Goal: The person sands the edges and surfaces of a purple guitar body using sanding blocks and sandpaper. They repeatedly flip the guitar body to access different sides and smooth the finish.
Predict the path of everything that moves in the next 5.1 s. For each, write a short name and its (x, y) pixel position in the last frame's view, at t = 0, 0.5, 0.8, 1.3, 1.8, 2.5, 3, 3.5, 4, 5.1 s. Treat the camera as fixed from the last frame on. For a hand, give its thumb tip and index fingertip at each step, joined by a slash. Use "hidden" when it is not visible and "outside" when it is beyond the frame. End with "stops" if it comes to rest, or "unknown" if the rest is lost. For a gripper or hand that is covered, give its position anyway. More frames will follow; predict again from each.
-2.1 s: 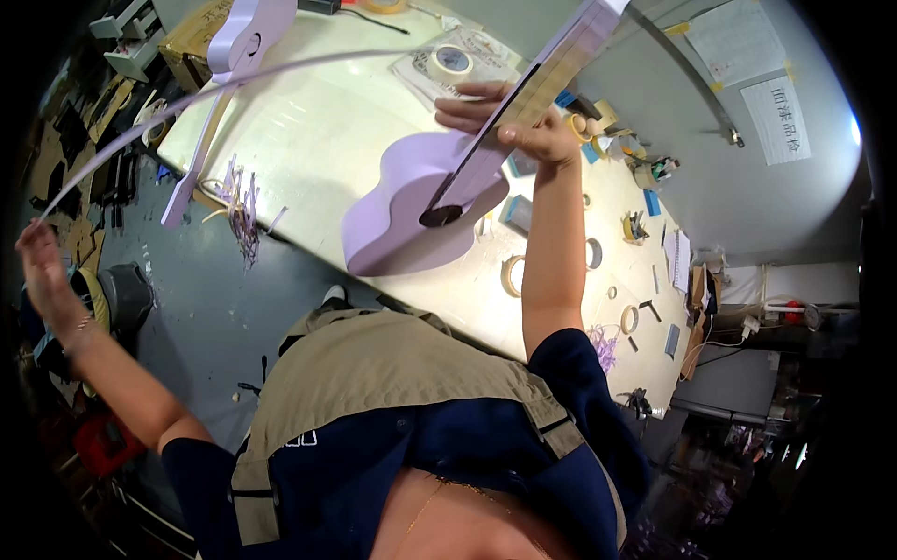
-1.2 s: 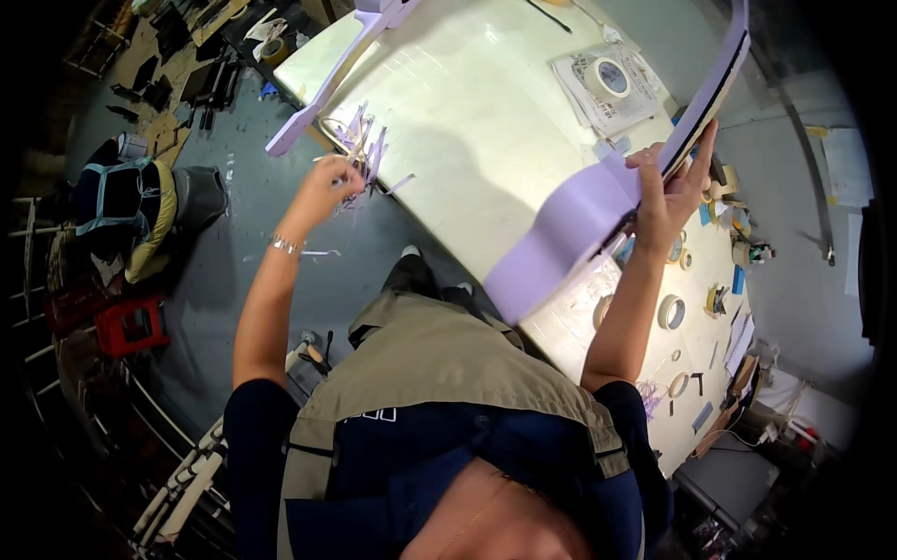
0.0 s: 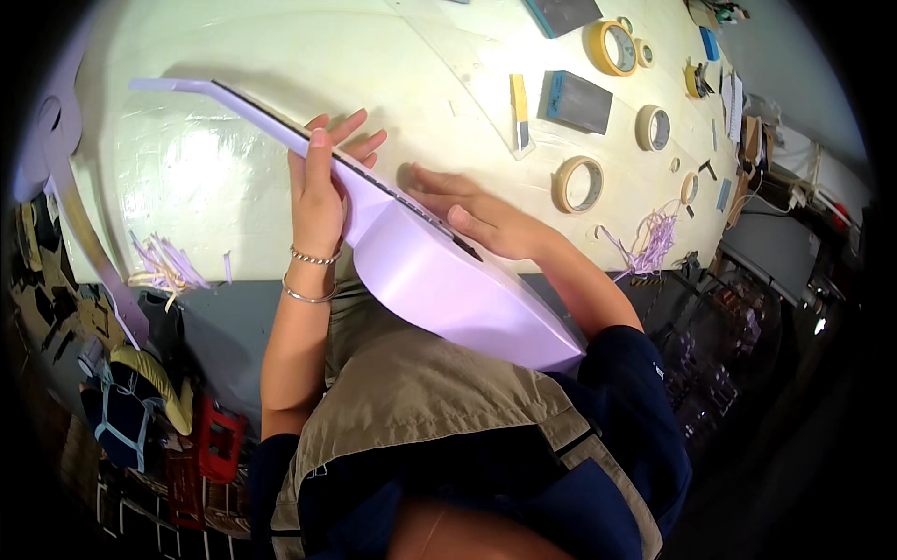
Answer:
purple guitar: (399, 245) (401, 247) (400, 247) (402, 244) (383, 229) (393, 238) stops
yellow-handled blade: (520, 109) (513, 88) (508, 104) (501, 99) (446, 170) hidden hidden (414, 194) (405, 203) (405, 201)
clear plastic ruler: (469, 77) (469, 77) (469, 77) (463, 69) hidden hidden hidden (442, 236) (430, 230) (426, 230)
left hand: (316, 127)/(328, 116) (333, 155)/(337, 132) (330, 154)/(337, 133) (345, 157)/(340, 133) (337, 126)/(358, 144) (336, 136)/(341, 147) (332, 133)/(341, 144) (343, 129)/(350, 145) stops
right hand: (452, 201)/(427, 178) (511, 96)/(532, 94) (522, 82)/(520, 58) (486, 104)/(506, 85) (416, 190)/(407, 174) (406, 164)/(445, 156) (422, 155)/(441, 144) (443, 182)/(427, 182) (442, 190)/(437, 187) (451, 190)/(435, 187)

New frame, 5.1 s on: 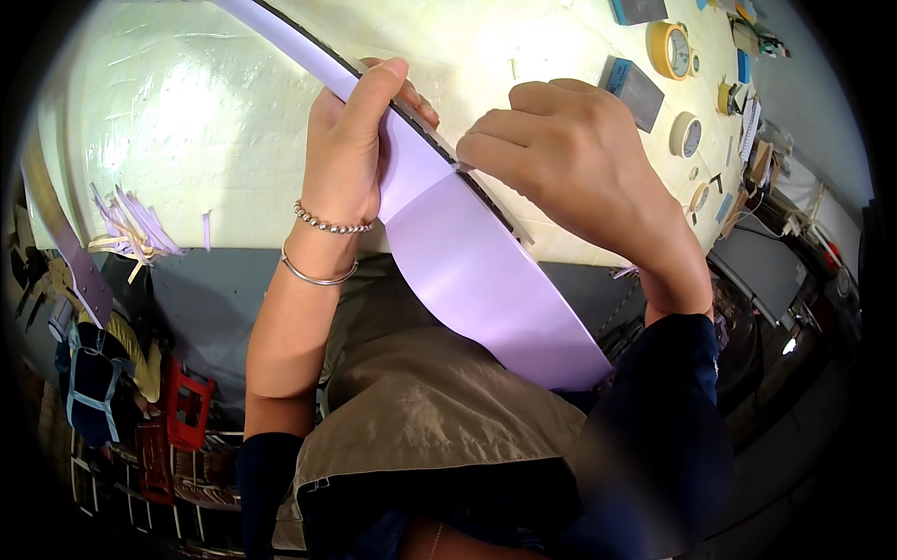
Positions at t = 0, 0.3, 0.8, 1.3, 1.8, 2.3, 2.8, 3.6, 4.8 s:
purple guitar: (432, 210) (430, 200) (448, 204) (445, 216) (454, 221) (448, 201) (459, 213) (459, 211) (441, 198)
yellow-handled blade: (462, 168) (534, 158) (542, 98) (548, 41) outside outside outside outside (523, 119)
clear plastic ruler: (505, 213) (491, 191) (421, 69) outside stops
left hand: (395, 57)/(403, 86) (398, 55)/(409, 84) (441, 136)/(398, 81) (448, 166)/(395, 85) (443, 165)/(388, 90) (440, 149)/(400, 85) (436, 139)/(406, 81) (434, 137)/(402, 78) (359, 121)/(389, 80)
right hand: (518, 164)/(503, 158) (501, 195)/(490, 160) (544, 136)/(534, 130) (548, 18)/outside outside outside outside outside (464, 134)/(444, 118)

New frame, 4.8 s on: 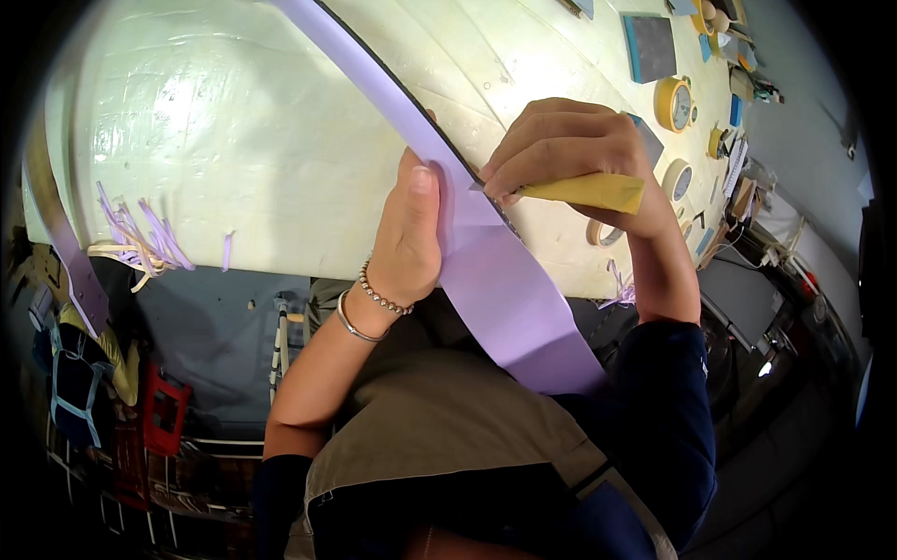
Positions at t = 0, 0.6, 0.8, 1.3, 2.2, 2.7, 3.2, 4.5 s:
purple guitar: (476, 245) (471, 248) (471, 251) (465, 264) (458, 251) (470, 246) (477, 249) (149, 11)
yellow-handled blade: (568, 190) (580, 203) (591, 221) (605, 83) (582, 78) stops
gray and blue sanding block: (646, 141) (646, 141) (646, 141) (646, 141) (561, 207) (457, 88) (486, 131) (730, 138)
left hand: (416, 168)/(429, 120) (408, 158)/(430, 118) (411, 159)/(428, 118) (468, 192)/(426, 118) (420, 146)/(426, 117) (417, 154)/(463, 152) (425, 159)/(443, 121) unknown
right hand: (514, 196)/(503, 183) (533, 217)/(517, 196) (545, 230)/(531, 213) (567, 98)/(550, 85) (525, 237)/(536, 141) (431, 107)/(452, 36) (463, 141)/(474, 58) (754, 111)/(737, 94)

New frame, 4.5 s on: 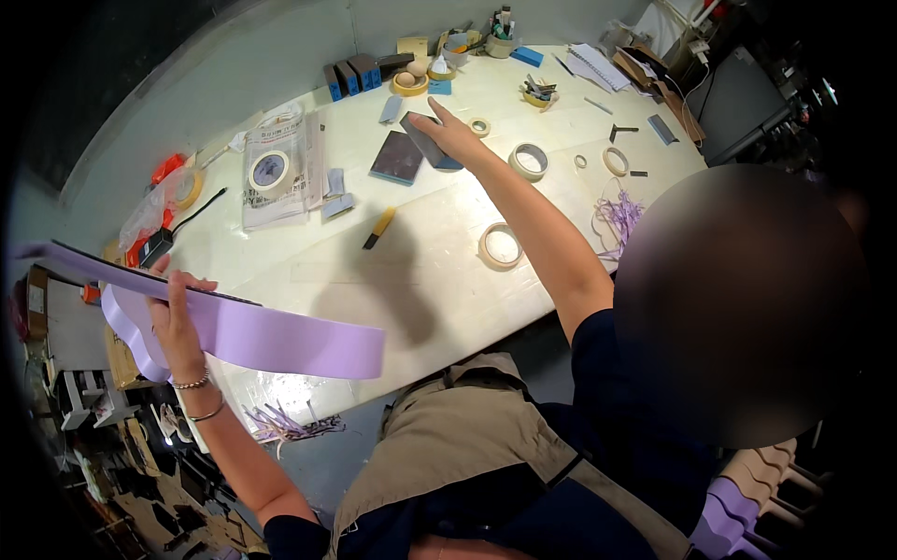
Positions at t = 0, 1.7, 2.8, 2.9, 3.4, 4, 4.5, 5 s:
purple guitar: (231, 325) (299, 345) (307, 311) (307, 312) (311, 310) (312, 309) (310, 310) (339, 317)
yellow-handled blade: (378, 228) (373, 221) (293, 284) (285, 287) (280, 291) (288, 296) (322, 313) (359, 327)
gray and blue sanding block: (432, 140) (440, 217) stops
left hand: (179, 273)/(178, 260) (369, 335)/(361, 331) (412, 351)/(375, 332) (415, 351)/(383, 333) (416, 351)/(385, 332) (416, 352)/(385, 332) (411, 349)/(386, 335) (423, 354)/(376, 334)
right hand: (407, 119)/(431, 103) (373, 228)/(395, 220) (316, 292)/(306, 288) (305, 296)/(298, 293) (300, 299)/(293, 295) (308, 303)/(301, 298) (353, 313)/(346, 313) (389, 329)/(377, 328)

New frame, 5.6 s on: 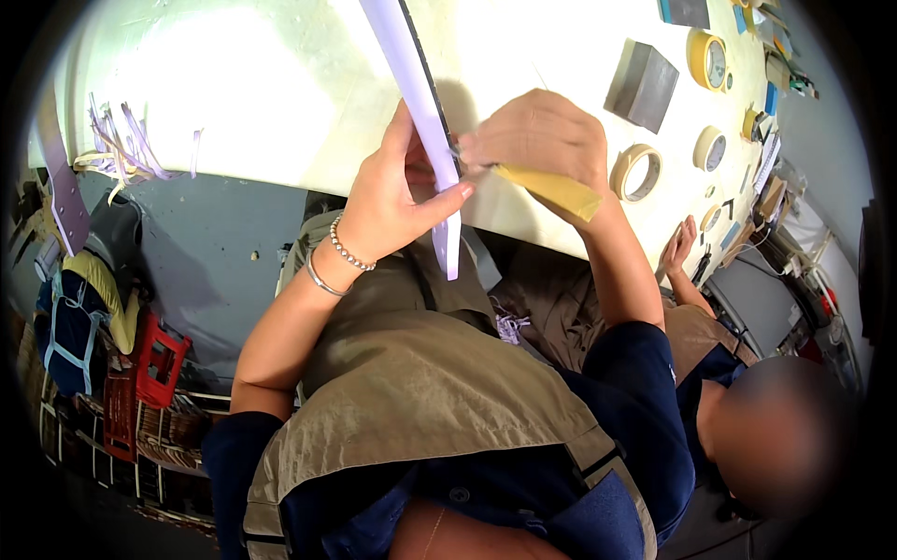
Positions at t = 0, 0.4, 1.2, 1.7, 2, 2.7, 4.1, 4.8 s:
purple guitar: (404, 63) (402, 71) outside outside outside outside outside outside
yellow-handled blade: (540, 186) (534, 199) (575, 112) (550, 131) (535, 144) outside outside outside
clear plastic ruler: (507, 15) (507, 15) (507, 15) (507, 15) outside (430, 59) (432, 60) (441, 63)
left hand: (465, 190)/(419, 87) (463, 188)/(419, 86) outside outside outside outside outside outside
right hand: (489, 167)/(480, 148) (489, 182)/(481, 164) (509, 161)/(557, 43) (530, 39)/(549, 17) (489, 64)/(479, 51) outside outside outside

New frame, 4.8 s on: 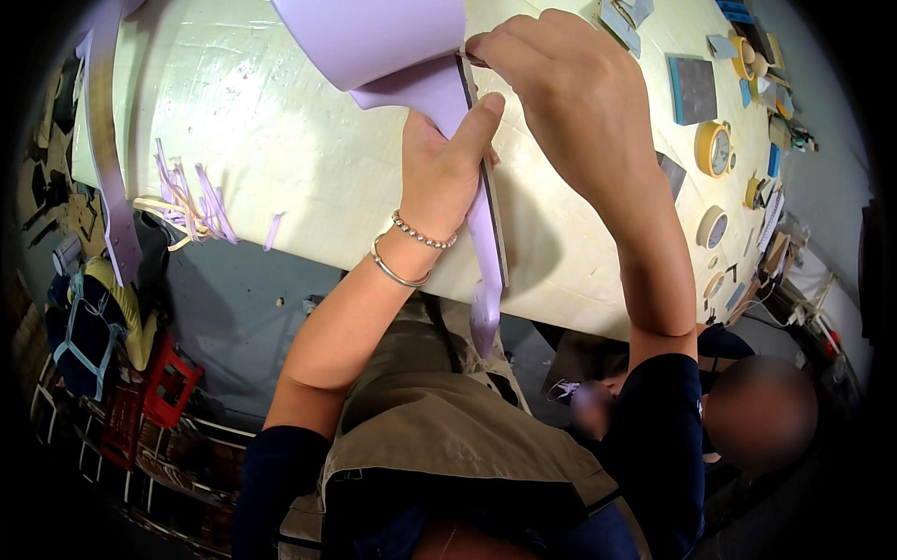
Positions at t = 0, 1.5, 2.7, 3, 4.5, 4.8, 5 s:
purple guitar: (409, 63) (413, 66) (404, 56) (401, 59) (360, 36) (368, 40) (361, 46)
yellow-handled blade: (469, 55) (474, 57) (478, 111) (479, 127) (585, 139) stops
clear plastic ruler: (492, 182) (492, 182) (489, 174) (488, 176) (583, 105) stops
gray and blue sanding block: (671, 175) (671, 175) (671, 175) (671, 175) (660, 182) (552, 217) (530, 218)
left hand: (490, 95)/(495, 112) (496, 97)/(487, 101) (413, 88)/(486, 114) (415, 79)/(485, 99) (461, 288)/(452, 231) outside outside
right hand: (512, 87)/(518, 79) (530, 75)/(492, 58) (524, 119)/(510, 113) (514, 131)/(525, 140) (623, 180)/(675, 158) (485, 229)/(543, 149) (474, 215)/(522, 148)

